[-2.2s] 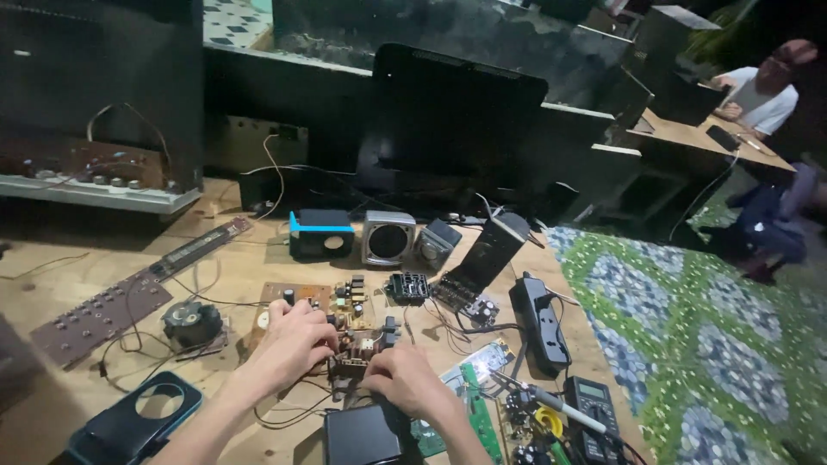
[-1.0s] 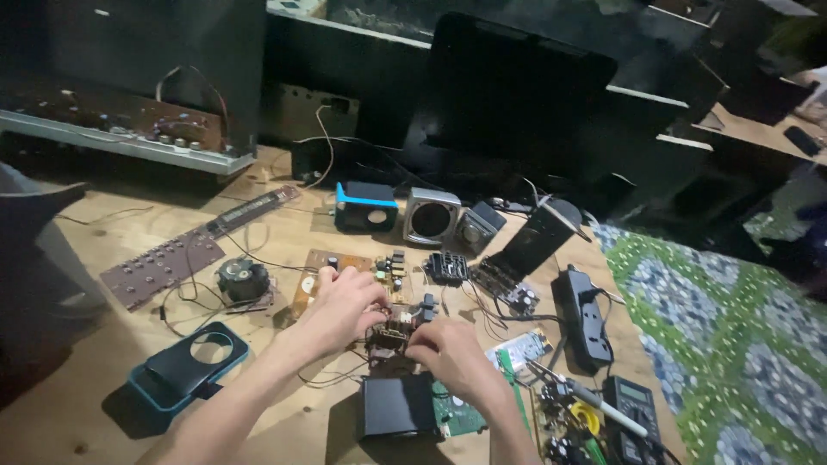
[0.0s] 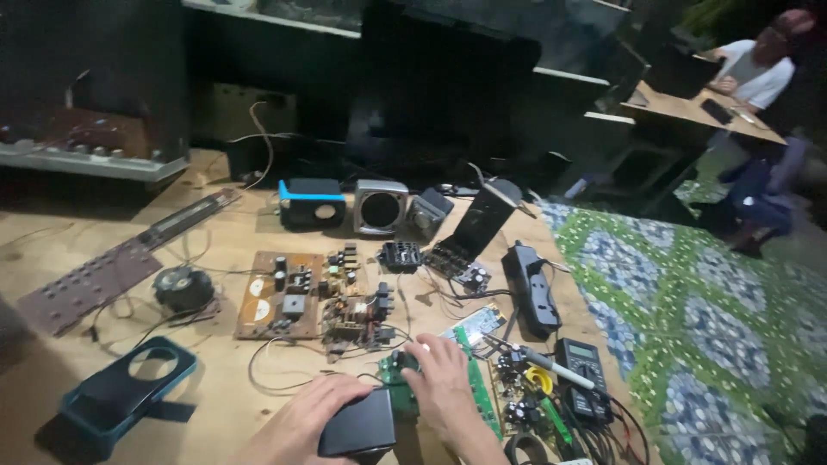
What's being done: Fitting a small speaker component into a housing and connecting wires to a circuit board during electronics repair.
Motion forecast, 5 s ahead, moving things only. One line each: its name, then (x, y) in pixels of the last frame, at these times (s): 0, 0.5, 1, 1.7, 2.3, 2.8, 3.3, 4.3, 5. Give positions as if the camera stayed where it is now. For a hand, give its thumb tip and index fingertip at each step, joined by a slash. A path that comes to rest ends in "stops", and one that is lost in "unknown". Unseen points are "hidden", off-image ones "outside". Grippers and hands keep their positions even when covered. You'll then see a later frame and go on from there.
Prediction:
square green circuit board: (411, 380) (409, 384) (410, 384) (406, 403) (415, 405) stops
left hand: outside/(367, 391) (340, 422)/(362, 388) (340, 422)/(361, 386) outside/(364, 400) outside/(359, 393) (342, 400)/(345, 348) (336, 352)/(333, 328) (315, 314)/(319, 294) (334, 296)/(340, 273)
right hand: (405, 372)/(406, 348) (402, 375)/(403, 351) (403, 375)/(404, 355) (398, 385)/(403, 374) (402, 360)/(404, 345) (384, 352)/(385, 330) (383, 354)/(384, 338) stops

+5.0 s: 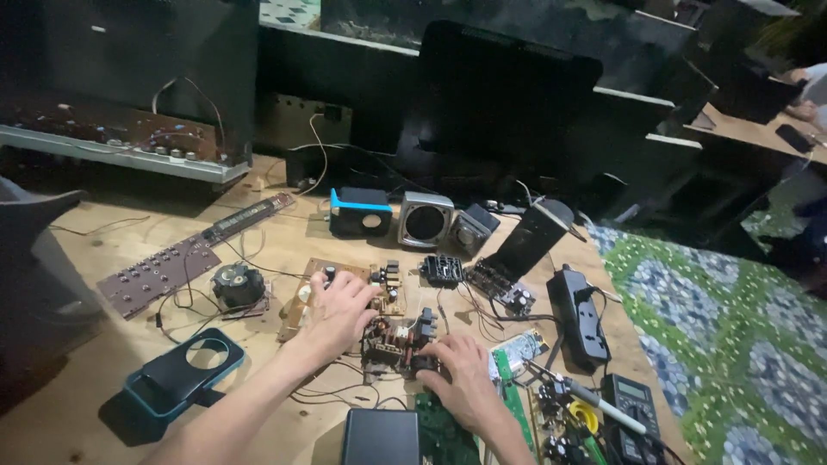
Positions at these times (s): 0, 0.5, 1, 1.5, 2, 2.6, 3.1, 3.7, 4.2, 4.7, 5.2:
clear-handled tester screwdriver: hidden (492, 420) (507, 409) (501, 417) (493, 433) (523, 411) (495, 434) (487, 428) (482, 430) (492, 429) (489, 426)
left hand: (372, 311)/(379, 288) (372, 308)/(369, 284) (365, 391)/(370, 377) (364, 396)/(369, 382) (376, 431)/(381, 404) outside/(401, 421) stops
right hand: (420, 376)/(422, 360) (498, 421)/(500, 420) (520, 424)/(532, 396) (505, 432)/(515, 398) (492, 436)/(501, 410) (515, 425)/(508, 415) (493, 436)/(486, 434) (480, 439)/(476, 420) (473, 441)/(466, 426) (488, 436)/(482, 427) (484, 435)/(478, 419)

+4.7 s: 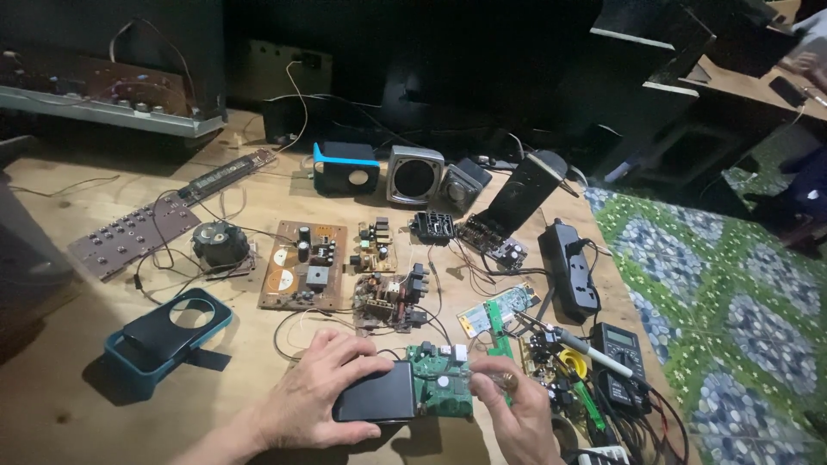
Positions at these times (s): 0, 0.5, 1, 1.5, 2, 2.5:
clear-handled tester screwdriver: (481, 376) (478, 373) (464, 385) (464, 389) (489, 392) hidden
left hand: (376, 431)/(388, 366) (377, 432)/(389, 369) (378, 433)/(390, 369) (376, 433)/(390, 369) (368, 450)/(375, 354) (349, 443)/(339, 360)
right hand: (476, 382)/(471, 373) (472, 381)/(467, 366) (458, 393)/(451, 384) (457, 395)/(452, 390) (497, 393)/(485, 386) (398, 427)/(404, 378)

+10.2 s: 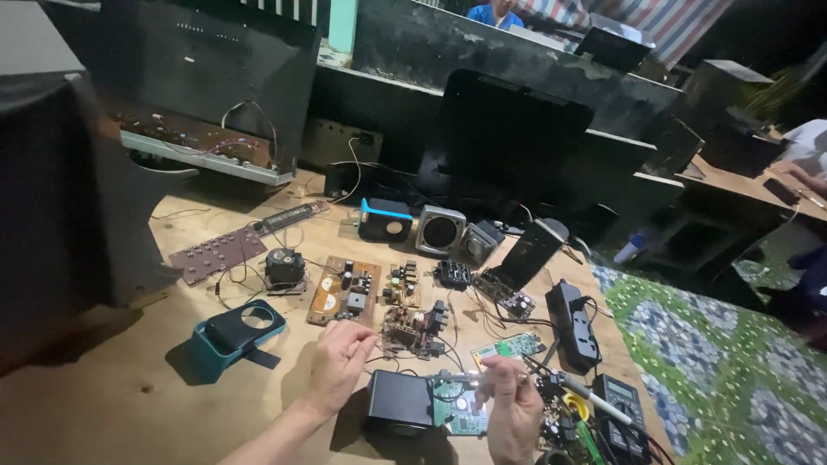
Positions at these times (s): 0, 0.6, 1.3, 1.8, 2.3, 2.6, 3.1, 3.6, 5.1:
clear-handled tester screwdriver: (478, 380) (447, 365) (450, 365) (456, 361) (446, 364) (446, 364) (452, 366) (462, 357) (451, 352)
left hand: (373, 341)/(376, 341) (390, 355)/(390, 346) (378, 353)/(391, 346) (381, 359)/(392, 345) (381, 364)/(392, 355) (382, 366)/(392, 358) (379, 357)/(390, 353) stops
right hand: (504, 368)/(483, 363) (454, 369)/(446, 360) (448, 371)/(446, 359) (458, 370)/(454, 359) (446, 373)/(444, 362) (446, 374)/(444, 364) (457, 370)/(450, 363) (468, 366)/(465, 355) (452, 360)/(450, 353)

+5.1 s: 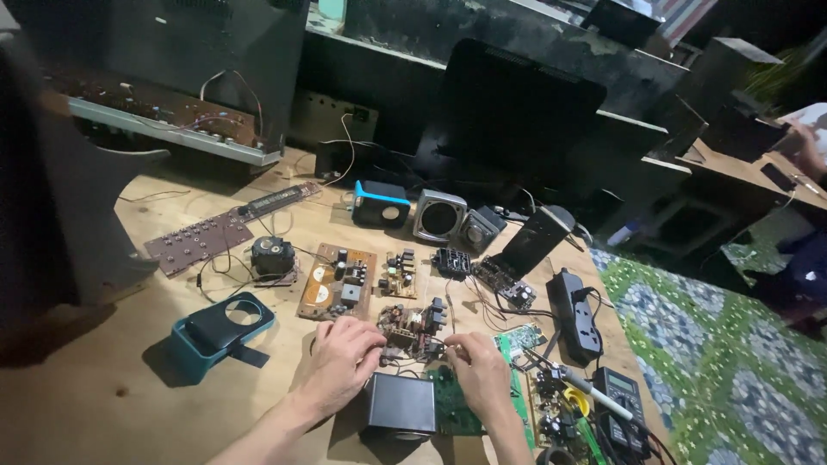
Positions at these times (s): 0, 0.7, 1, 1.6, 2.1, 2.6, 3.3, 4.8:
clear-handled tester screwdriver: (450, 345) (445, 349) (444, 350) (444, 349) (442, 350) (444, 351) (501, 348) (456, 350)
right hand: (450, 353)/(448, 345) (444, 356)/(441, 348) (444, 356)/(440, 349) (442, 357)/(438, 350) (443, 358)/(436, 349) (442, 356)/(438, 348) (476, 332)/(480, 320) (460, 338)/(454, 348)

